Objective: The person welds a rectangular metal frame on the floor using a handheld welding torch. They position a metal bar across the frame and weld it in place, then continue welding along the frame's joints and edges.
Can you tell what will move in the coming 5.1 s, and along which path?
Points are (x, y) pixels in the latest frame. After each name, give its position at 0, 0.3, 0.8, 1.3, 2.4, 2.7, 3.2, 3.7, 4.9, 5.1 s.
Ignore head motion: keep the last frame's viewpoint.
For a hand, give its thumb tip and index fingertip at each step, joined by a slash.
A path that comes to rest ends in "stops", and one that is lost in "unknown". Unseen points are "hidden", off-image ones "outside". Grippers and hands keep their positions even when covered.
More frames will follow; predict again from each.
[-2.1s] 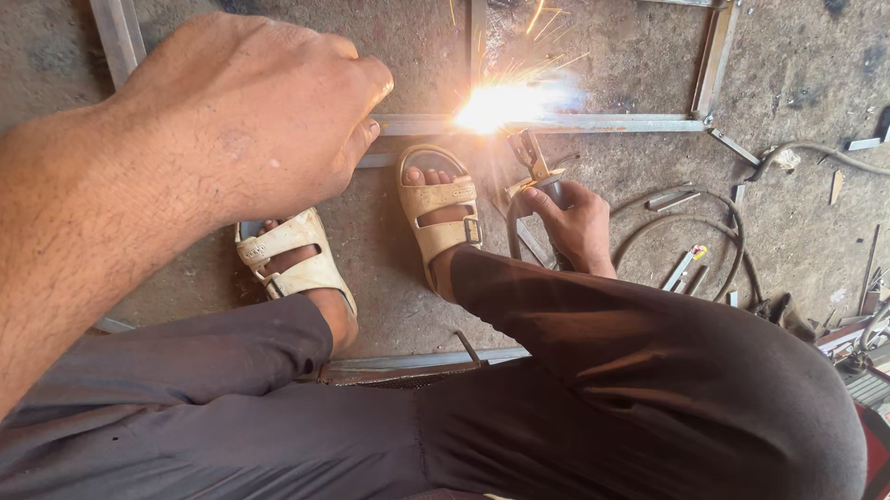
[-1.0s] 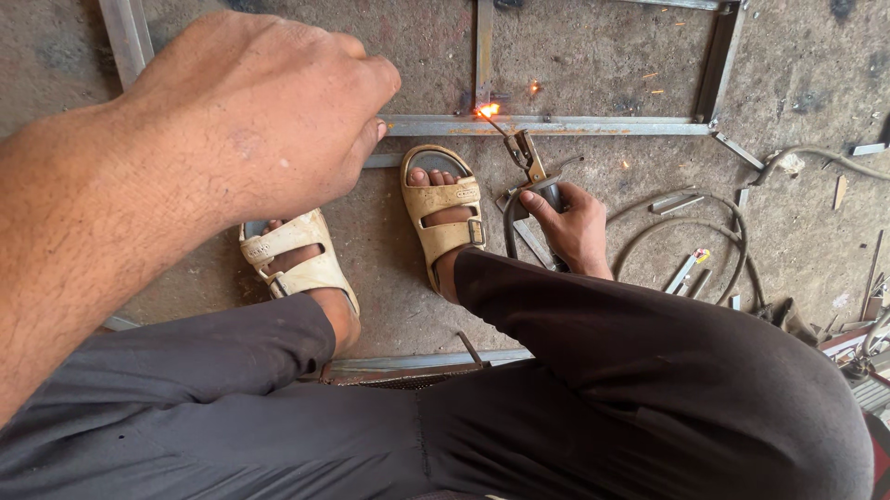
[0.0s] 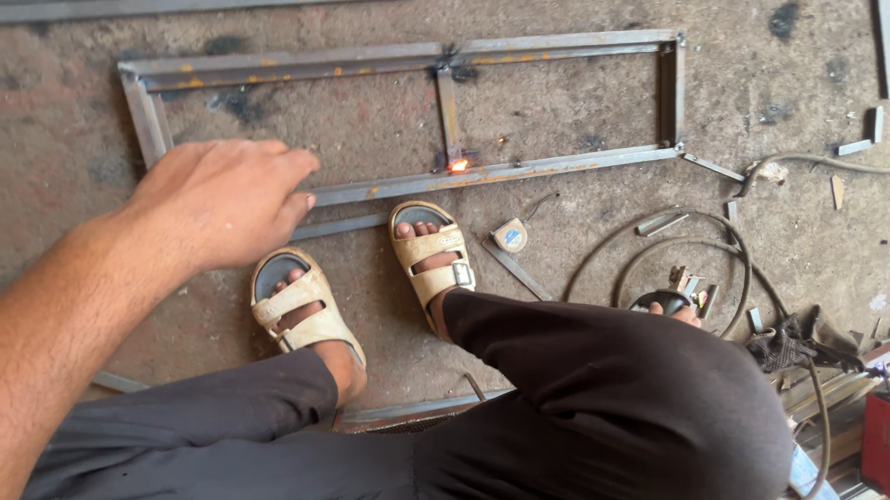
rectangular metal frame with crossbar: (448, 117) (448, 117) (448, 117) (448, 117) (446, 128) (442, 122) (469, 94) (468, 78) (433, 120) (424, 198)
short angle iron piece: (662, 222) (662, 222) (662, 222) (662, 222) (634, 249) (578, 278) (506, 240) (466, 200) (545, 214) (502, 301)
left hand: (304, 204)/(301, 169) (296, 201)/(294, 168) (287, 198)/(285, 158) (211, 217)/(214, 188) (344, 222)/(333, 199) (330, 211)/(330, 193) (327, 145)/(324, 140) (320, 96)/(342, 84) (227, 103)/(245, 88) (237, 237)/(219, 233)
right hand: (642, 295)/(677, 295) (645, 301)/(681, 297) (645, 313)/(684, 306) (652, 289)/(666, 280) (635, 265)/(626, 267) (588, 294)/(581, 293) (517, 257)/(511, 257) (497, 213)/(493, 207) (560, 235)/(558, 234) (518, 308)/(517, 315)

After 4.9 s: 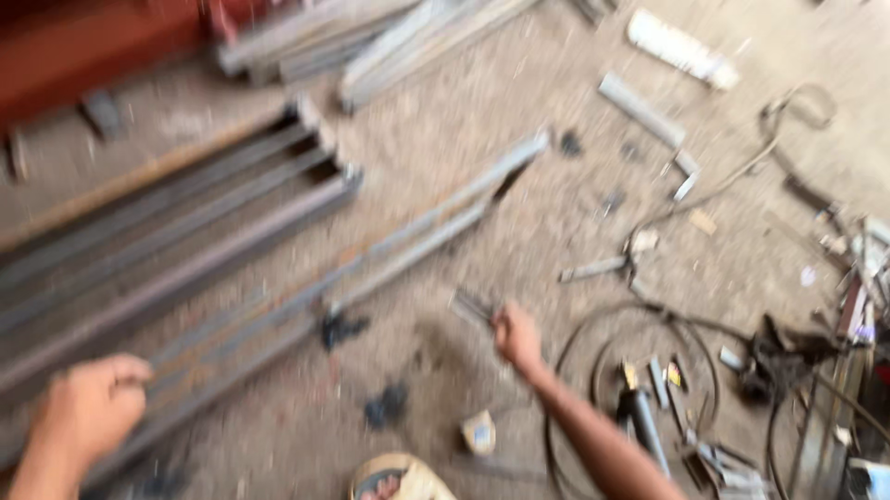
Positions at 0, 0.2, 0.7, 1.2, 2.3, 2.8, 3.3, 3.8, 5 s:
black welding electrode holder: (638, 414) (638, 414) (638, 414) (638, 414) (658, 381) (364, 369) (327, 360) (380, 343) (383, 321)
rectangular metal frame with crossbar: (331, 287) (357, 356) (363, 289) (355, 297) (357, 312) stops
short angle iron piece: (476, 308) (479, 410) (515, 361) (515, 352) (521, 334) stops
left hand: (129, 390)/(146, 363) (187, 497)/(174, 497) (307, 403)/(283, 395) (325, 409)/(287, 401) (311, 406)/(288, 401) (302, 434)/(281, 429) (304, 439)/(278, 433) (375, 381)/(384, 384) (380, 367)/(396, 377)
right hand: (501, 319)/(498, 318) (498, 406)/(502, 411) (535, 364)/(534, 363) (538, 355)/(535, 353) (637, 358)/(666, 336) (417, 354)/(425, 315) (412, 356)/(419, 315) (522, 267)/(524, 260) (489, 280)/(492, 260)

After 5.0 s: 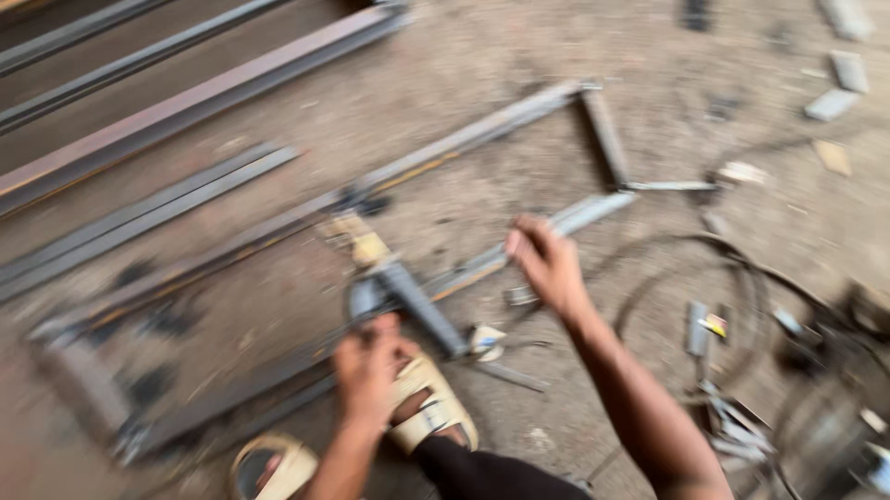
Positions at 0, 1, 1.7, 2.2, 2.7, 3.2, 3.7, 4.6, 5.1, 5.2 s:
black welding electrode holder: (392, 282) (420, 285) (404, 290) (395, 289) (473, 275) (695, 279) (678, 275) (562, 279) (411, 282) (413, 281)
left hand: (386, 321)/(401, 331) (298, 335)/(287, 346) (288, 330)/(263, 326) (274, 342)/(253, 343) (281, 346)/(261, 347) (283, 349)/(263, 348) (283, 351)/(263, 350) (280, 347)/(254, 342) stops
right hand: (508, 244)/(515, 222) (423, 324)/(441, 274) (412, 321)/(420, 272) (407, 329)/(419, 276) (472, 316)/(487, 275) (672, 300)/(709, 281) (652, 299)/(677, 279) (561, 316)/(580, 273) (420, 317)/(433, 268) (423, 317)/(437, 269)

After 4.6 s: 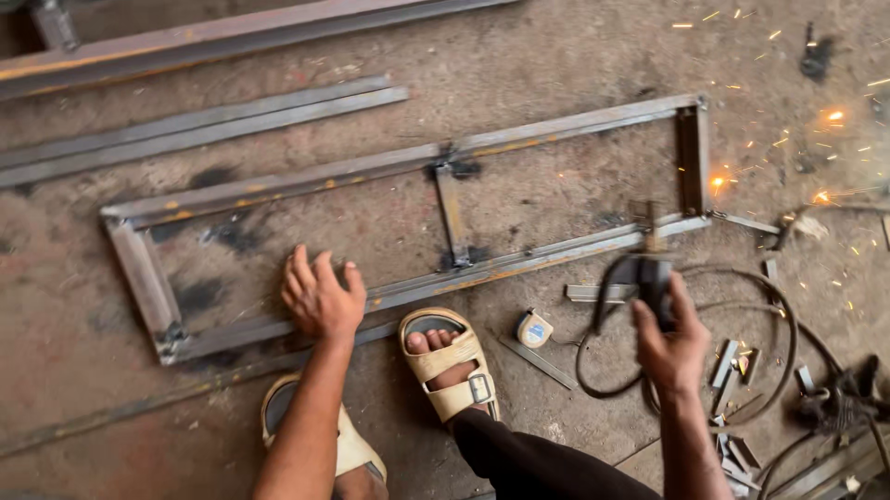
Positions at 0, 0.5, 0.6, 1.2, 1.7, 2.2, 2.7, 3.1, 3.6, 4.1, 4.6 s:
black welding electrode holder: (652, 274) (512, 235) (513, 234) (521, 237) (510, 242) (511, 240) (504, 238) (519, 235) (510, 234) stops
left hand: (348, 263)/(324, 252) (352, 265)/(327, 250) (352, 265)/(327, 250) (373, 270)/(345, 257) (391, 311)/(374, 290) stops
right hand: (640, 309)/(670, 273) (512, 271)/(535, 227) (514, 272)/(537, 229) (523, 275)/(545, 233) (516, 283)/(536, 237) (512, 279)/(538, 235) (508, 278)/(525, 231) (517, 276)/(541, 231) (510, 274)/(535, 230) stops

